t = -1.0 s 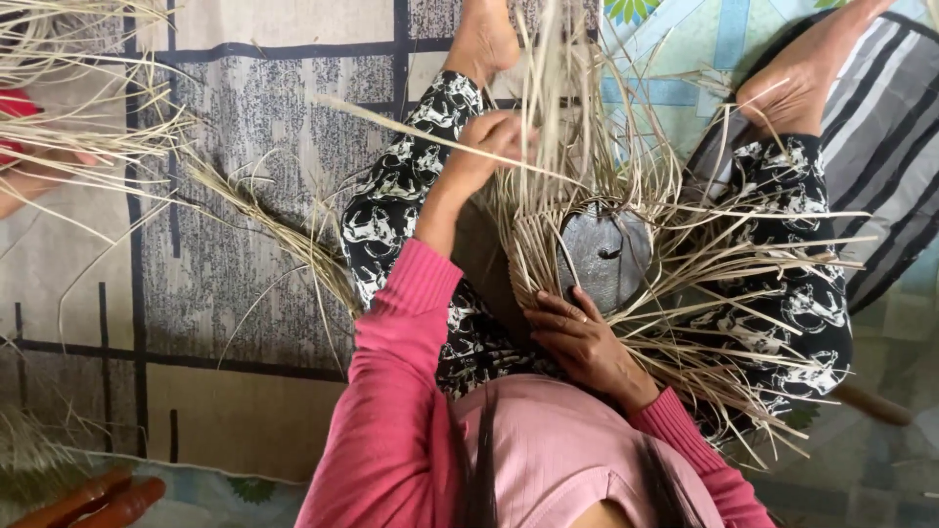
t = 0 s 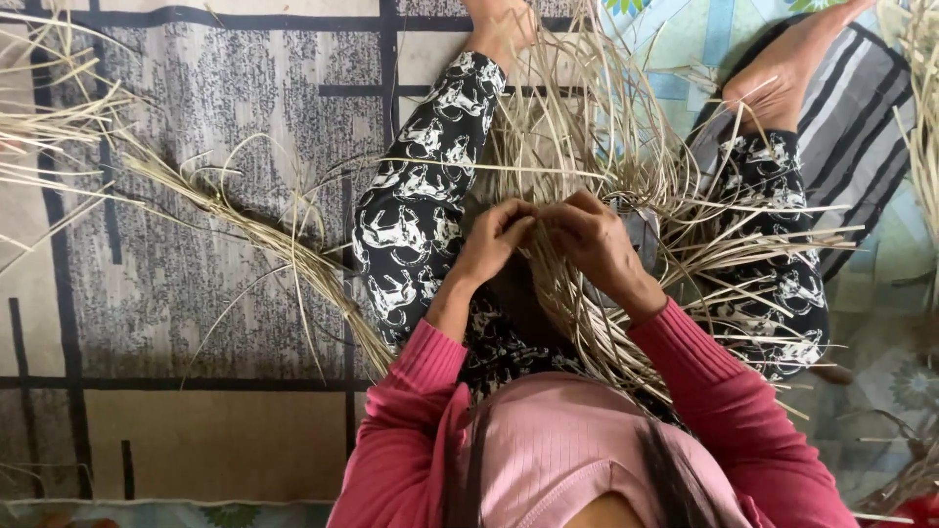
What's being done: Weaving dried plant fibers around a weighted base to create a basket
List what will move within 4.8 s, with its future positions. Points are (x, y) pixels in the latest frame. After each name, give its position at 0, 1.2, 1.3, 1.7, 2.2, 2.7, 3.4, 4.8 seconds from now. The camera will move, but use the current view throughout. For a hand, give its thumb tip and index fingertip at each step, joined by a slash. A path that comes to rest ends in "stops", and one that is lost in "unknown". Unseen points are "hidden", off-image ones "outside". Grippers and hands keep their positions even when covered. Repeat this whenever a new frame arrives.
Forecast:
partly woven dried fiber basket: (609, 257) (616, 250) (620, 249) (631, 247) (645, 245) (646, 246) (631, 245) (659, 275)
long dried fiber strand: (491, 167) (491, 172) (496, 169) (505, 168) (510, 167) (519, 146) (508, 153) (529, 151)
left hand: (536, 224)/(546, 219) (538, 222)/(540, 224) (549, 219)/(545, 220) (549, 212)/(547, 215) (604, 204)/(610, 200) (598, 201)/(580, 195) (599, 197)/(592, 188) (598, 214)/(621, 202)
right hand: (552, 233)/(541, 220) (553, 260)/(546, 237) (552, 263)/(549, 238) (575, 266)/(566, 245) (617, 209)/(619, 193) (622, 238)/(634, 198) (600, 204)/(598, 194) (682, 356)/(680, 342)

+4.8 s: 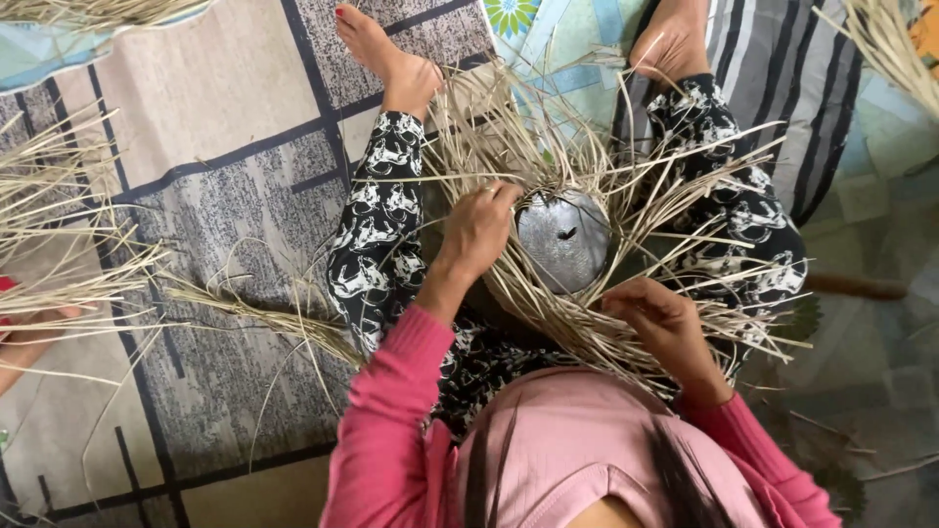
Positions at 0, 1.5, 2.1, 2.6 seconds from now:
partly woven dried fiber basket: (566, 246) (559, 244) (552, 248) (541, 243)
left hand: (504, 210)/(518, 194) (481, 232)/(475, 233) (474, 243)/(470, 248) (463, 248)/(458, 252)
right hand: (605, 313)/(599, 301) (558, 229)/(570, 245) (554, 230)/(568, 243) (542, 226)/(557, 236)

